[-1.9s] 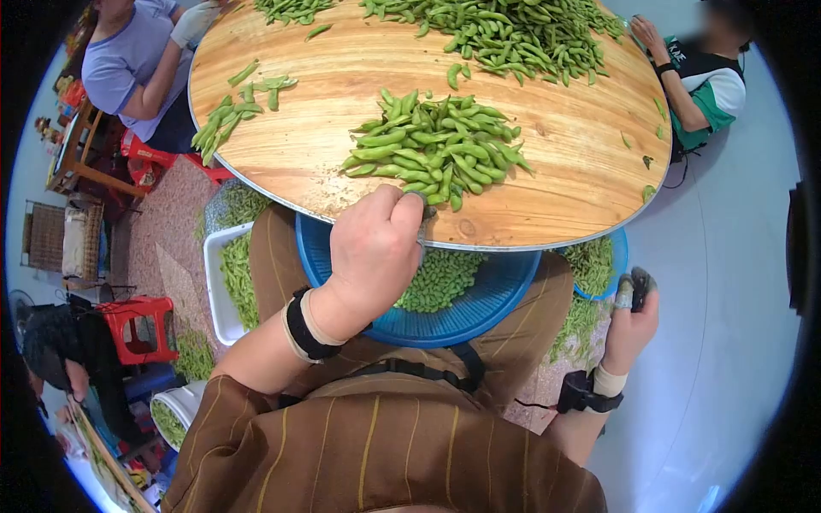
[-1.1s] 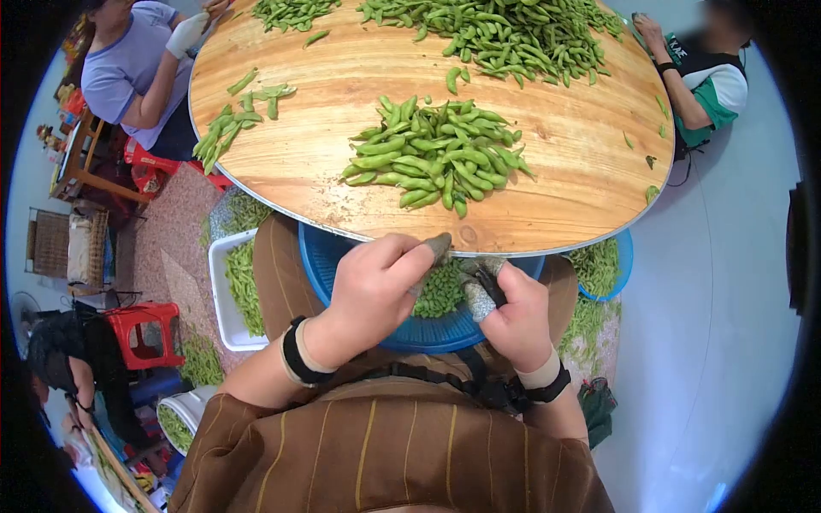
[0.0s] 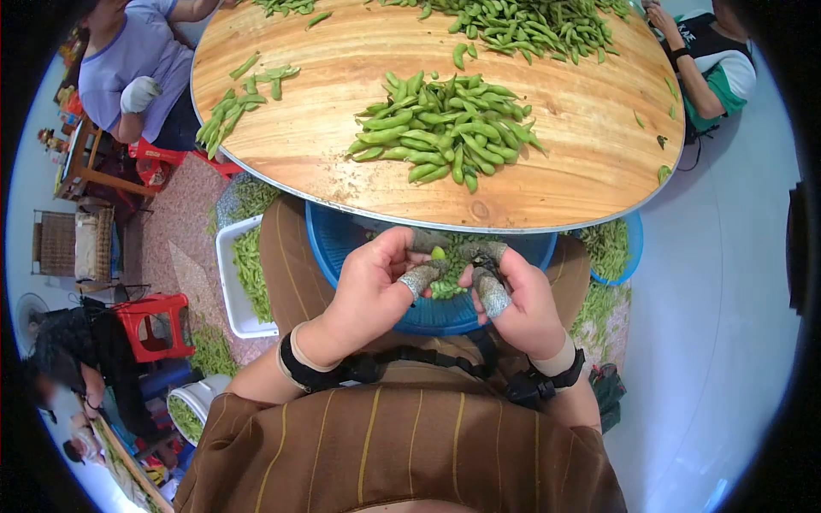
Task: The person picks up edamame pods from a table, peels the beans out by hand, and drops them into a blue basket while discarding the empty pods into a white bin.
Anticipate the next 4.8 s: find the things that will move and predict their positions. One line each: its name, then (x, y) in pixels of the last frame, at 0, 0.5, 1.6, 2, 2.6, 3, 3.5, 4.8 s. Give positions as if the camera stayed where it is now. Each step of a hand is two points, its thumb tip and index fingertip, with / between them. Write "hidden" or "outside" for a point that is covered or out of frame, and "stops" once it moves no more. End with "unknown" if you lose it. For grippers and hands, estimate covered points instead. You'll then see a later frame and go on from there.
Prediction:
green edamame pod: (439, 255) (447, 265) (347, 251) hidden hidden hidden hidden hidden
green edamame pod: (471, 182) (471, 182) (471, 182) (471, 182) (481, 169) (483, 238) (474, 247) (444, 280)
small black peeling tool: (488, 265) (473, 281) (488, 265) (516, 168) (510, 181) (512, 250) (500, 263) (462, 281)
left hand: (430, 271)/(433, 231) (425, 281)/(428, 231) (344, 266)/(348, 237) (272, 258)/(255, 220) (427, 240)/(442, 201) (461, 260)/(470, 256) (454, 274)/(458, 257) (418, 301)/(436, 283)
right hand: (477, 285)/(467, 269) (470, 303)/(456, 272) (475, 273)/(479, 245) (519, 190)/(512, 152) (498, 193)/(509, 168) (504, 256)/(504, 227) (489, 279)/(475, 246) (460, 298)/(469, 280)

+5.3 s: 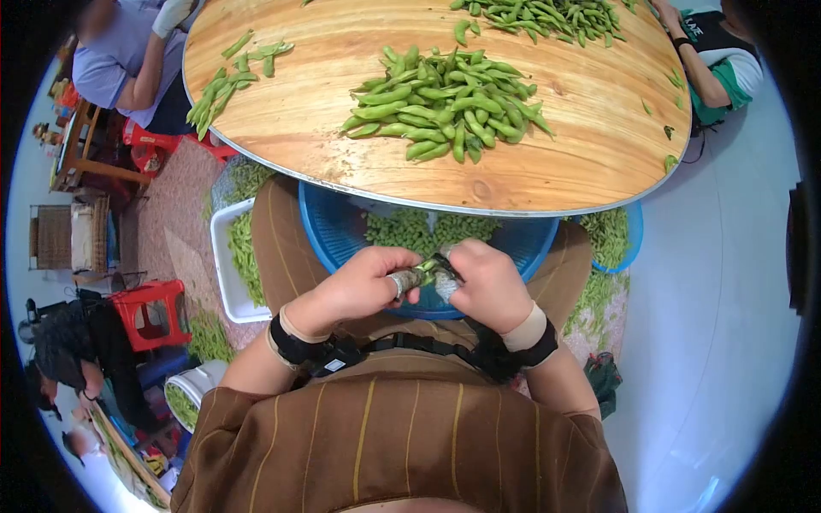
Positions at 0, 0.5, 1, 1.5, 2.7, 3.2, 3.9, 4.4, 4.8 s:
green edamame pod: (427, 267) (430, 267) (431, 269) (365, 235) hidden hidden hidden hidden hidden
green edamame pod: hidden hidden hidden hidden hidden (460, 211) (465, 214) (426, 261) (429, 236)
small black peeling tool: (445, 264) (456, 252) (458, 259) (491, 248) (630, 267) (498, 211) (492, 229) hidden hidden
left hand: (410, 281)/(428, 279) (407, 280)/(426, 265) (415, 280)/(417, 270) (346, 255)/(359, 252) (408, 138)/(421, 108) (435, 252)/(439, 222) (443, 245)/(454, 224) (404, 273)/(420, 273) (399, 262)/(406, 242)
right hand: (452, 279)/(455, 263) (450, 266)/(455, 251) (443, 273)/(449, 261) (466, 254)/(470, 234) (623, 281)/(628, 263) (475, 224)/(461, 205) (486, 252)/(465, 212) (452, 269)/(419, 253) (443, 255)/(426, 241)

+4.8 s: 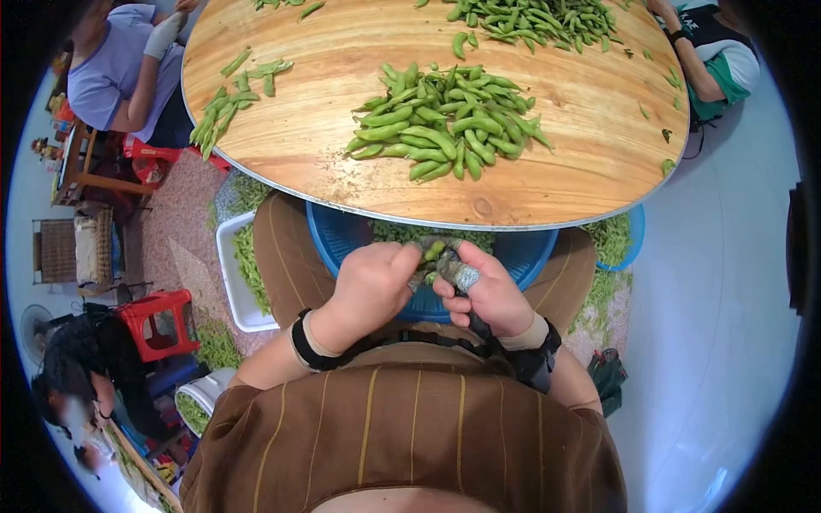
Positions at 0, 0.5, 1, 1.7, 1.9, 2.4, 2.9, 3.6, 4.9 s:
green edamame pod: (434, 251) (435, 259) (431, 266) (438, 265) (363, 244) hidden hidden hidden hidden
green edamame pod: hidden hidden hidden hidden hidden (438, 144) (441, 195) (447, 220) (430, 253)
small black peeling tool: hidden hidden (449, 257) (456, 256) (462, 266) (480, 163) (506, 210) (473, 234) (481, 260)
left hand: (405, 276)/(412, 258) (419, 258)/(422, 264) (416, 274)/(430, 275) (402, 286)/(424, 272) (332, 275)/(350, 250) (309, 354)/(403, 311) (378, 445)/(462, 414) (426, 252)/(439, 237) (423, 281)/(431, 270)
right hand: (448, 270)/(431, 257) (458, 277)/(440, 258) (445, 275)/(455, 258) (457, 274)/(461, 261) (465, 276)/(463, 261) (469, 174)/(468, 151) (477, 218)/(475, 197) (470, 260)/(448, 232) (459, 265)/(458, 241)

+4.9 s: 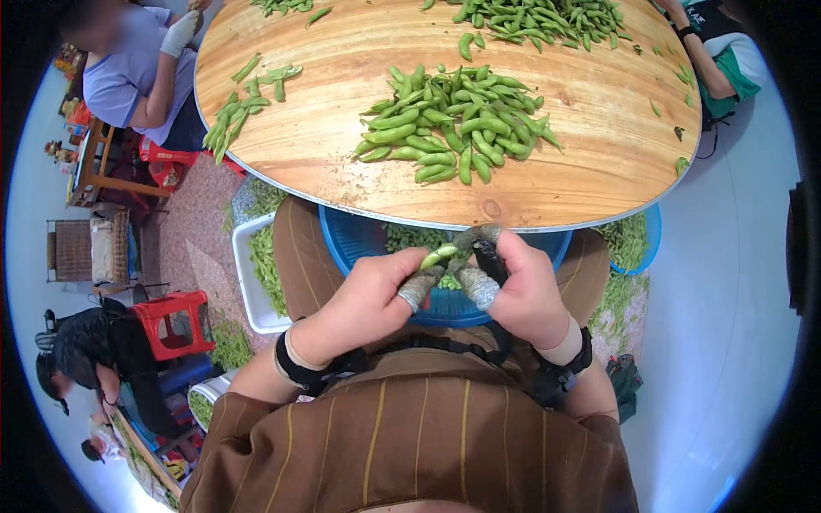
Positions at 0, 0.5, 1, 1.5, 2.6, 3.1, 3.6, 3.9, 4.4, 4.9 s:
green edamame pod: (437, 255) (434, 281) (433, 299) (442, 302) (453, 286) (436, 290) hidden hidden hidden hidden
green edamame pod: hidden hidden hidden hidden hidden hidden (426, 168) (432, 192) (441, 237) (433, 268)
small black peeling tool: (489, 262) (468, 270) (469, 276) (464, 270) (470, 289) (456, 285) (458, 184) (482, 235) (474, 251) (465, 274)
left hand: (430, 283)/(439, 273) (421, 302)/(427, 302) (424, 306)/(425, 314) (429, 293)/(427, 308) (437, 301)/(448, 305) (411, 307)/(441, 297) (255, 273)/(244, 237) (400, 262)/(422, 225) (419, 258)/(439, 242) (414, 258)/(433, 269)
right hand: (466, 267)/(466, 243) (457, 289)/(450, 265) (447, 294)/(442, 293) (447, 279)/(442, 285) (470, 300)/(471, 282) (460, 297)/(462, 275) (471, 200)/(462, 175) (460, 243)/(462, 217) (471, 275)/(445, 245) (449, 284)/(434, 256)

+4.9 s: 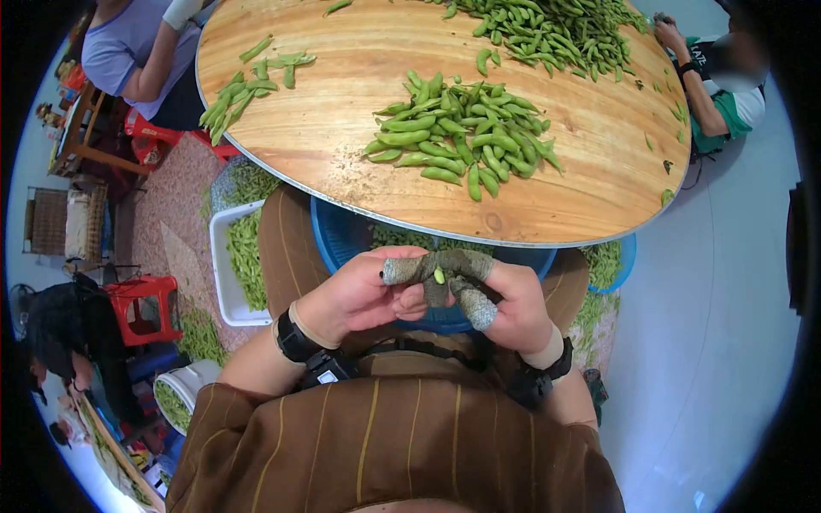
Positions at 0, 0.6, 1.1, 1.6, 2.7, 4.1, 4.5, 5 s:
green edamame pod: (439, 274) (317, 248) hidden hidden hidden hidden hidden hidden
green edamame pod: (473, 182) (473, 182) (472, 182) hidden (473, 261) (445, 273) (434, 304) (362, 264)
small black peeling tool: (470, 282) (466, 253) (494, 209) (501, 259) hidden (469, 290) (466, 296) (465, 236)
left hand: (421, 263)/(439, 276) (299, 251)/(315, 251) (325, 250)/(318, 222) (441, 229)/(454, 204) (450, 275)/(454, 271) (416, 292)/(428, 281) (411, 321)/(424, 329) (337, 289)/(345, 272)
right hand: (453, 291)/(440, 262) (453, 280)/(448, 261) (492, 217)/(495, 192) (494, 261)/(498, 229) (495, 280)/(467, 253) (468, 300)/(477, 286) (447, 317)/(460, 296) (466, 251)/(459, 227)

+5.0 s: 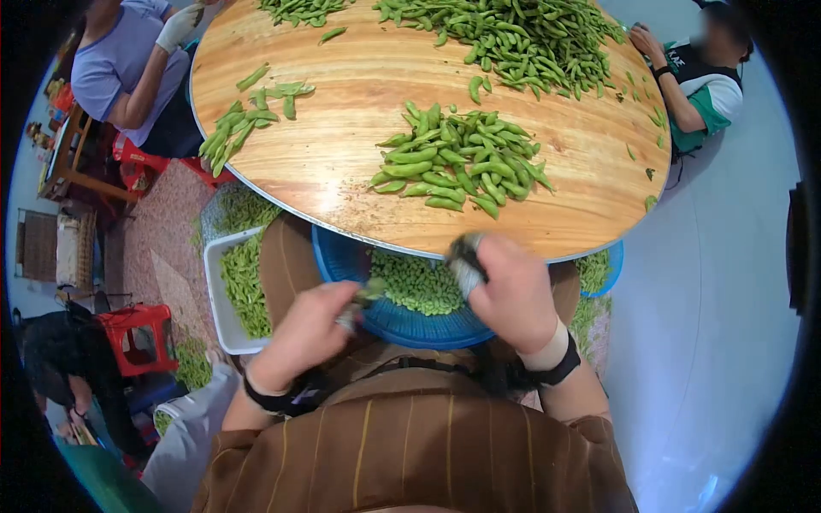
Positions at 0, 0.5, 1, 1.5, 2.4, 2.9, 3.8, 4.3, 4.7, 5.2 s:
green edamame pod: hidden (454, 209) (456, 273) (465, 280) (456, 288) (440, 295) hidden hidden hidden hidden
green edamame pod: (444, 203) (444, 203) (444, 203) (444, 203) (444, 203) (444, 203) (438, 201) (436, 209) (434, 225) (439, 265)
small black peeling tool: (471, 259) (493, 219) (490, 280) (491, 288) hidden hidden (462, 210) (453, 218) (471, 240) (491, 297)
left hand: (351, 316)/(357, 299) (300, 288)/(304, 262) (437, 297)/(447, 290) (451, 298)/(454, 294) (450, 304)/(455, 319) (422, 317)/(442, 304) (245, 313)/(250, 299) (254, 288)/(247, 268) (250, 303)/(249, 288) (439, 294)/(453, 276)
right hand: (472, 273)/(466, 251) (473, 229)/(475, 212) (488, 303)/(467, 277) (489, 305)/(468, 284) (482, 314)/(470, 310) (480, 303)/(484, 286) (470, 233)/(471, 207) (460, 234)/(462, 214) (441, 251)/(454, 233) (473, 307)/(473, 283)

